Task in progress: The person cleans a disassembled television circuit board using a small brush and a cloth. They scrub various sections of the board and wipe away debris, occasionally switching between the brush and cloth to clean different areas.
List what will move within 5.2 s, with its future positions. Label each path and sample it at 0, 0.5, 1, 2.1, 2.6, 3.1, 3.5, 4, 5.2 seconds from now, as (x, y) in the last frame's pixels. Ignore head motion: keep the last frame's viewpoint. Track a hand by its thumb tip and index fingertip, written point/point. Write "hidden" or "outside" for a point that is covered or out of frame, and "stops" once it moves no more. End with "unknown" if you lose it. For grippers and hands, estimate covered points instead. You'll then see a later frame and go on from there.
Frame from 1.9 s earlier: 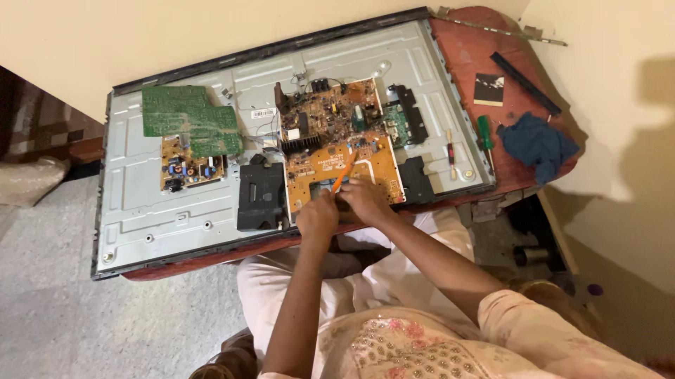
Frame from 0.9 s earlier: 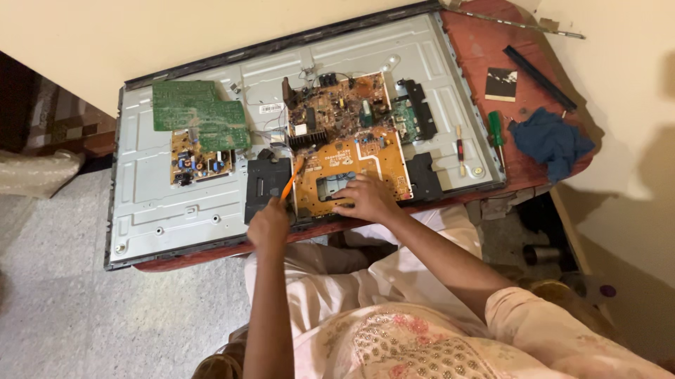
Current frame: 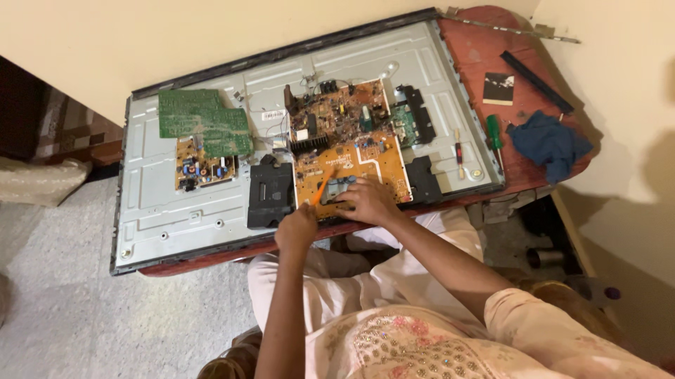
orange toothbrush: (321, 192) (360, 168) (322, 145) (316, 148) (333, 148) (332, 153) (330, 161) (334, 172) (343, 159)
left hand: (312, 207)/(308, 214) (348, 178)/(344, 186) (322, 167)/(323, 170) (314, 166)/(320, 171) (339, 158)/(345, 169) (331, 167)/(335, 180) (326, 179)/(326, 187) (326, 186)/(324, 194) (323, 169)/(324, 168)
right hand: (340, 213)/(343, 200) (350, 206)/(354, 197) (339, 209)/(345, 196) (336, 210)/(349, 198) (342, 208)/(345, 197) (338, 210)/(348, 197) (342, 209)/(346, 200) (350, 203)/(349, 198) (339, 212)/(340, 196)

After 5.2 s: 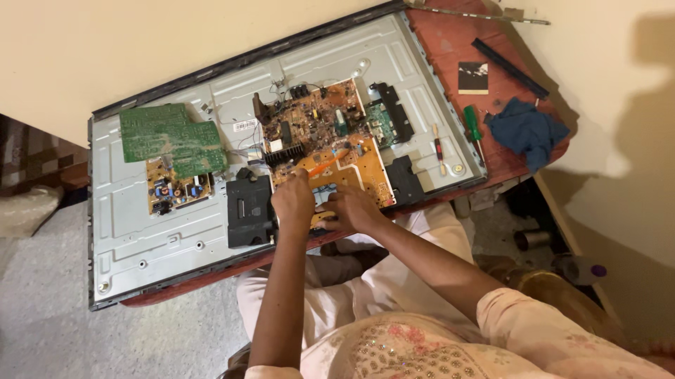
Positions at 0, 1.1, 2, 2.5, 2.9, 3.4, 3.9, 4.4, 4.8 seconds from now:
orange toothbrush: (321, 168) (323, 144) (334, 179) (278, 197) (328, 181) (289, 186) (292, 195) (277, 206) (291, 189)
left hand: (300, 181)/(302, 180) (318, 155)/(315, 160) (328, 187)/(322, 194) (271, 208)/(270, 210) (319, 189)/(318, 190) (284, 204)/(281, 197) (283, 215)/(283, 213) (274, 222)/(274, 231) (288, 209)/(285, 211)
right hand: (321, 225)/(322, 207) (324, 224)/(327, 210) (323, 227)/(328, 208) (322, 224)/(328, 207) (330, 224)/(336, 214) (322, 225)/(326, 209) stops

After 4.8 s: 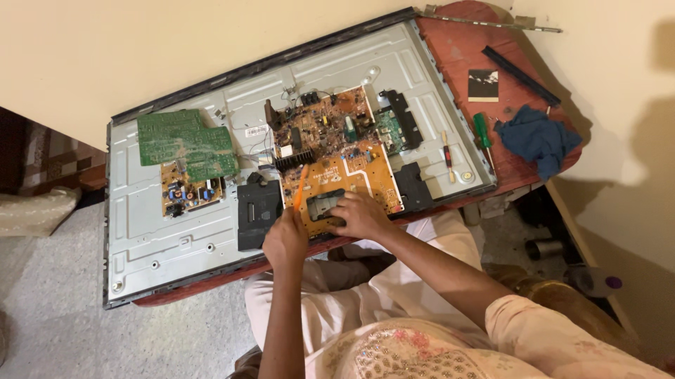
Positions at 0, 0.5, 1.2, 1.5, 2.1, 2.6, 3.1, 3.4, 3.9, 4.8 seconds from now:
orange toothbrush: (299, 193) (319, 184) (328, 177) (333, 177) (330, 175) (330, 176) (327, 176) (328, 175) (330, 180) (328, 193)
green-handled screwdriver: (483, 137) (483, 137) (483, 137) (485, 137) (483, 128) (500, 64) (473, 78) (440, 120) (433, 123) (429, 124)
left hand: (296, 212)/(293, 214) (318, 207)/(318, 183) (333, 203)/(330, 182) (336, 201)/(331, 182) (332, 203)/(328, 186) (331, 203)/(327, 186) (330, 203)/(325, 184) (332, 203)/(327, 183) (332, 205)/(325, 184) (328, 202)/(326, 191)
right hand: (329, 231)/(334, 213) (337, 220)/(335, 213) (469, 156)/(481, 145) (485, 155)/(498, 150) (492, 135)/(493, 140) (498, 97)/(505, 90) (478, 106)/(485, 84) (446, 146)/(441, 123) (438, 148)/(429, 131) (375, 167)/(394, 136)

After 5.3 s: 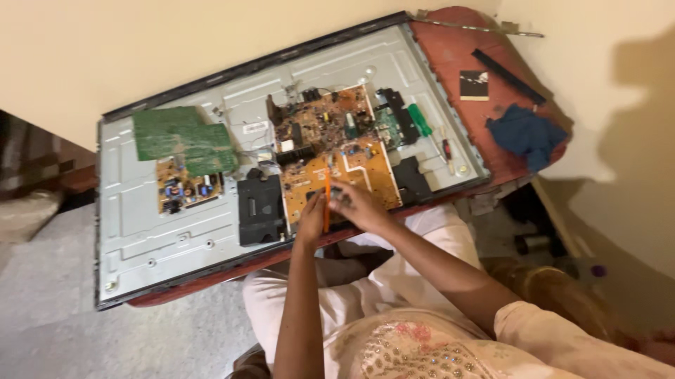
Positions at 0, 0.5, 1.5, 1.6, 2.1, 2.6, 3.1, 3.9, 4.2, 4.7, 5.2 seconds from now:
orange toothbrush: (327, 196) (325, 193) (287, 140) (290, 141) (296, 146) (299, 161) (296, 165) (312, 179) (314, 140) (329, 142) (327, 146)
left hand: (322, 193)/(323, 185) (331, 201)/(330, 195) (278, 167)/(277, 146) (283, 162)/(284, 146) (296, 158)/(294, 166) (301, 190)/(296, 166) (299, 183)/(286, 172) (330, 187)/(330, 184) (332, 195)/(324, 183) (344, 199)/(338, 190) (344, 200)/(340, 196)
right hand: (334, 205)/(335, 183) (334, 212)/(322, 184) (327, 217)/(330, 207) (328, 217)/(331, 207) (330, 217)/(330, 208) (329, 219)/(329, 209) (327, 221)/(329, 210) (331, 206)/(328, 178) (329, 159)/(324, 163) (346, 154)/(331, 140) (353, 164)/(334, 150)

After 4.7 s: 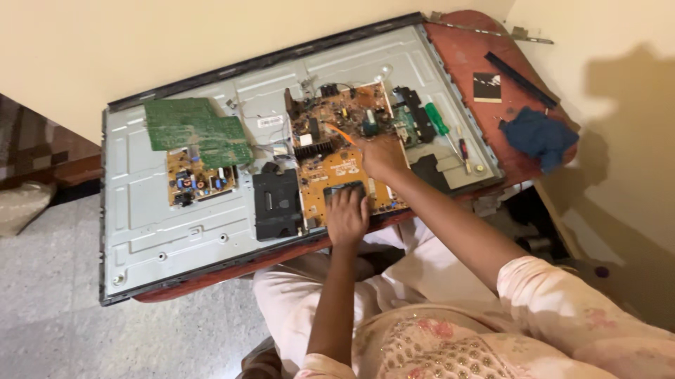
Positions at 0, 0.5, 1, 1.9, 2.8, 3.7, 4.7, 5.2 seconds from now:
orange toothbrush: (349, 139) (346, 143) (354, 152) (369, 144) (356, 156) (360, 165) (366, 168) (364, 176)
right hand: (366, 152)/(351, 138) (373, 162)/(352, 148) (374, 170)/(360, 152) (390, 174)/(374, 150) (365, 168)/(359, 157) (374, 180)/(366, 168) (381, 181)/(375, 172) (376, 183)/(368, 174)

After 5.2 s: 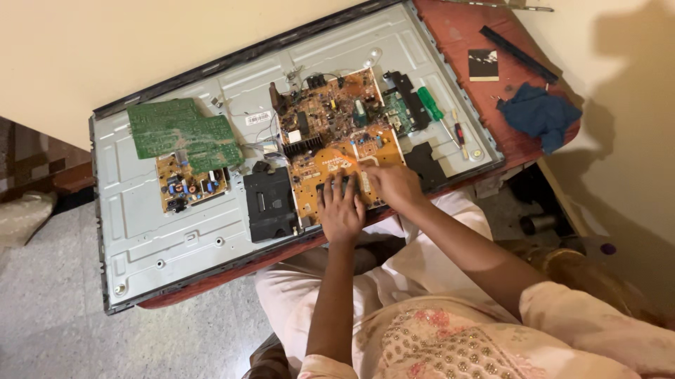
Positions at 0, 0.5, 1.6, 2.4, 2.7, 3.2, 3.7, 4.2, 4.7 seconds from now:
orange toothbrush: (356, 168) (378, 145) (374, 141) (315, 110) (323, 126) (344, 146) (380, 99) (388, 113) (403, 148)
right hand: (370, 175)/(361, 166) (393, 155)/(383, 140) (390, 154)/(380, 141) (324, 122)/(321, 116) (335, 135)/(326, 129) (362, 161)/(352, 149) (398, 106)/(393, 98) (401, 118)/(397, 113) (419, 160)/(415, 150)

